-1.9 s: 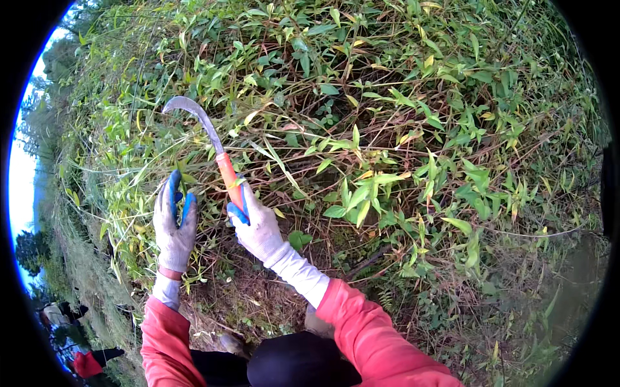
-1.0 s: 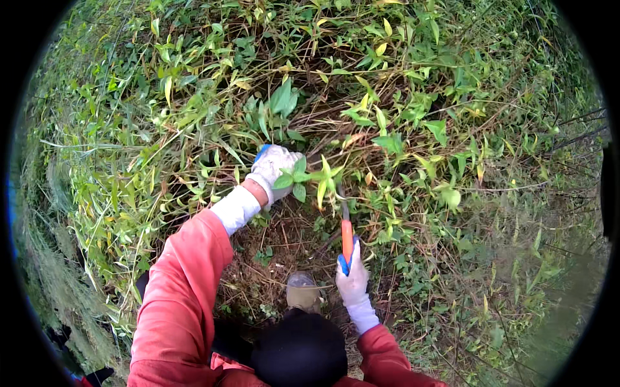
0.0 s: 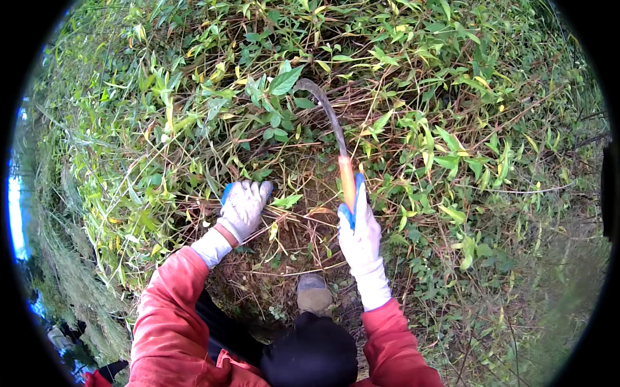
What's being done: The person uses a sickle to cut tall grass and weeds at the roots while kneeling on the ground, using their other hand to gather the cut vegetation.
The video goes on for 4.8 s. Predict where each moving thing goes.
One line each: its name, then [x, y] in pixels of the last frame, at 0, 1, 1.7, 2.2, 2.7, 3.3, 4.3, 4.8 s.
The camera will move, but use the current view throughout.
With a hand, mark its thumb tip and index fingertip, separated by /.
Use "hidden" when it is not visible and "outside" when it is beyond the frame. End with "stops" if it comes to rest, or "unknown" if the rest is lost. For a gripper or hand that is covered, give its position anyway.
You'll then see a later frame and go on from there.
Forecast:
sickle with orange handle: [344, 155] [338, 239] [355, 225] [352, 189] [346, 196] [322, 150] [297, 131] [315, 151]
bunch of leafy weeds: [262, 205] [245, 222] [259, 227] hidden hidden hidden hidden hidden
handful of thin weed stems: hidden hidden hidden [325, 168] [274, 174] [266, 133] [250, 135] [239, 146]
left hand: [259, 202]/[267, 184] [252, 219]/[255, 212] [269, 228]/[288, 177] [322, 184]/[318, 182] [266, 195]/[261, 171] [270, 144]/[269, 137] [258, 148]/[254, 139] [242, 160]/[239, 151]
right hand: [341, 211]/[365, 183] [337, 286]/[354, 261] [345, 273]/[361, 248] [349, 242]/[367, 215] [336, 246]/[356, 219] [319, 200]/[333, 179] [310, 179]/[318, 155] [320, 207]/[328, 178]

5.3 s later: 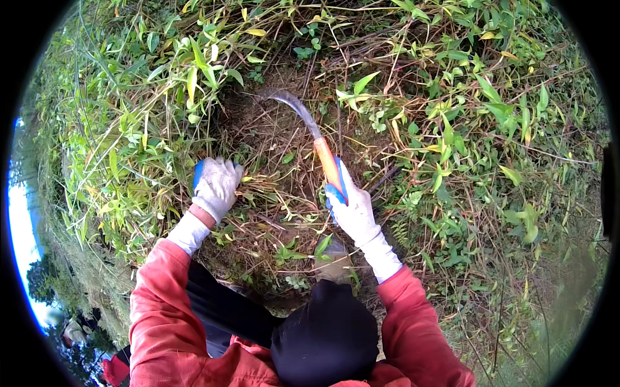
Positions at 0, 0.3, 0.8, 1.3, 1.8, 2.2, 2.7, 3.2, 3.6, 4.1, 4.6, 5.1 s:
sickle with orange handle: [319, 137] [386, 181] [365, 135] [379, 247] [371, 190] [330, 176] [339, 161] [311, 174] [294, 170] [267, 140] [305, 173] [278, 184]
clump of dry stems and weeds: hidden hidden hidden hidden [252, 142] [253, 146] [231, 196] [239, 171] [175, 165] [220, 135] [196, 193] [203, 170]
left hand: [230, 183]/[232, 174] [301, 179]/[287, 119] [308, 139]/[304, 133] [217, 213]/[216, 205] [272, 158]/[260, 109] [257, 159]/[254, 160] [227, 205]/[230, 183] [235, 185]/[234, 173] [176, 180]/[173, 166] [219, 140]/[220, 133] [193, 208]/[196, 181] [210, 193]/[208, 177]
right hand: [328, 188]/[343, 157] [374, 228]/[392, 204] [365, 192]/[377, 165] [379, 292]/[391, 265] [363, 247]/[377, 216] [340, 231]/[347, 206] [342, 219]/[354, 189] [321, 226]/[327, 198] [308, 218]/[317, 186] [284, 184]/[293, 159] [314, 223]/[319, 195] [299, 224]/[300, 195]

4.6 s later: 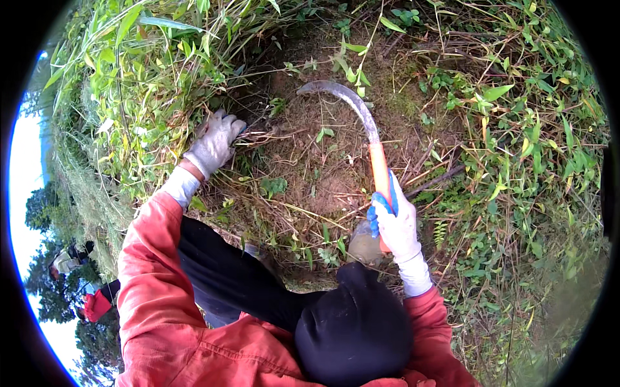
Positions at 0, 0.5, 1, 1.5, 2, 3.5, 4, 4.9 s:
sickle with orange handle: [375, 143] [342, 147] [412, 202] [405, 162] [469, 95] [472, 33] outside outside
clump of dry stems and weeds: [240, 134] [251, 111] [203, 74] [209, 59] [196, 67] hidden hidden hidden
left hand: [231, 150]/[243, 121] [253, 137]/[254, 119] [178, 87]/[187, 65] [198, 57]/[198, 53] [179, 68]/[188, 66] [419, 50]/[448, 29] outside [149, 12]/[156, 6]
right hand: [371, 200]/[383, 171] [354, 196]/[362, 166] [413, 257]/[419, 226] [392, 244]/[421, 203] [425, 155]/[442, 135] [438, 52]/[434, 50] [371, 17]/[372, 11] outside

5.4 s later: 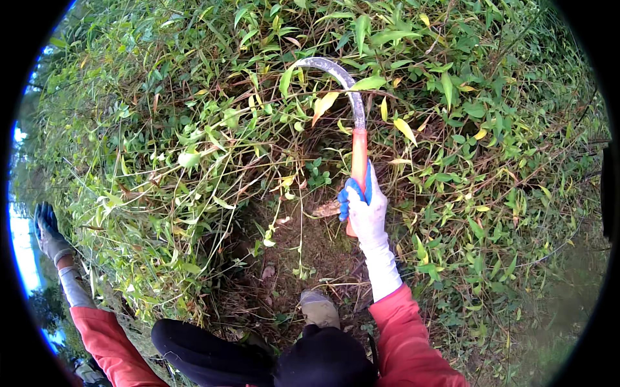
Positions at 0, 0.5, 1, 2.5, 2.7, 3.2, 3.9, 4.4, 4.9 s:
sickle with orange handle: [359, 129] [340, 150] [345, 210] [319, 166] [343, 223] [342, 237] [347, 262] [244, 155] [281, 180]
bundle of long leafy stalks: hidden [270, 126] [285, 171] [273, 154] [280, 174] [257, 229] [164, 216] [143, 232] hidden
left hand: [38, 217]/[40, 206] [283, 147]/[262, 119] [263, 187]/[258, 186] [282, 177]/[285, 148] [283, 187]/[284, 168] [281, 248]/[278, 237] [138, 265]/[129, 247] [201, 181]/[200, 145] [225, 181]/[221, 171]
right hand: [340, 188]/[357, 161] [341, 212]/[356, 178] [344, 256]/[351, 231] [338, 217]/[345, 187] [350, 270]/[361, 240] [346, 279]/[358, 253] [355, 299]/[363, 270] [271, 200]/[276, 167] [298, 222]/[305, 194]

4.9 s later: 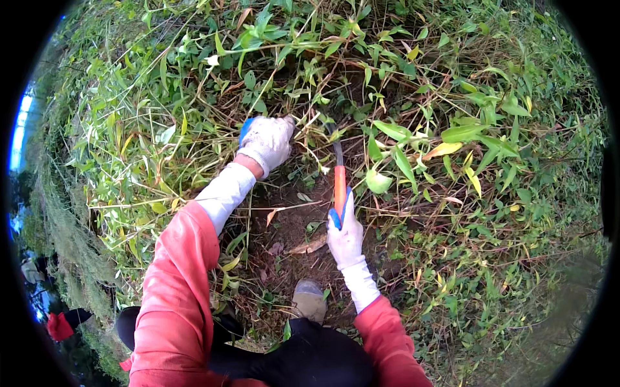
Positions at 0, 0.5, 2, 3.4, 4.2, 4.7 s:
sickle with orange handle: [340, 165] [322, 102] [361, 227] [346, 169] [334, 269] [310, 257]
left hand: [284, 139]/[284, 128] [265, 141]/[266, 118] [264, 190]/[268, 179] [263, 190]/[266, 151] [254, 177]/[252, 174] [210, 212]/[207, 189]
right hand: [337, 213]/[357, 190] [330, 157]/[344, 129] [348, 274]/[365, 249] [320, 223]/[335, 204] [333, 307]/[348, 283] [315, 291]/[329, 266]

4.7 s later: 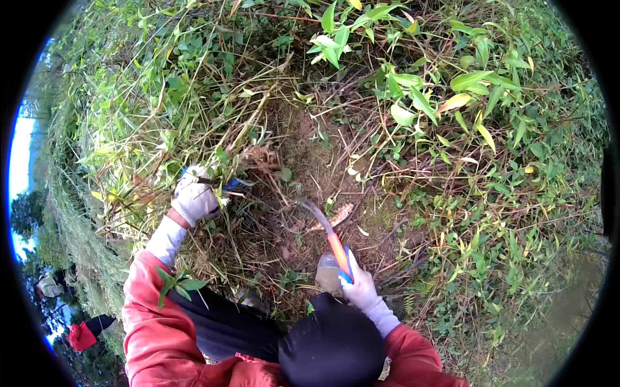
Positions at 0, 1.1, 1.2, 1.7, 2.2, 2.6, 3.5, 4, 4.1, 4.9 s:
sickle with orange handle: [331, 232] [309, 94] [314, 96] [315, 114] [345, 209] [287, 181] [276, 227] [333, 123] [313, 98] [234, 100]
tangled bundle of weed stalks: hidden [259, 107] [262, 108] [241, 132] [205, 196] [200, 210] [180, 238] [166, 258] [160, 270] [127, 272]
green leafy vine: hidden hidden hidden hidden hidden hidden hidden [155, 97] [155, 97] [196, 105]
left hand: [227, 193]/[223, 169] [265, 109]/[264, 91] [266, 107]/[266, 91] [235, 125]/[241, 111] [181, 191]/[173, 175] [176, 210]/[172, 191] [136, 258]/[137, 254] [157, 302]/[148, 304] [160, 313]/[150, 316] [214, 102]/[201, 99]
right hand: [338, 267]/[351, 240] [313, 138]/[322, 120] [314, 136]/[322, 119] [313, 163]/[325, 140] [342, 260]/[354, 233] [297, 225]/[302, 194] [297, 278]/[297, 242] [328, 201]/[345, 160] [313, 177]/[328, 131] [275, 152]/[275, 110]

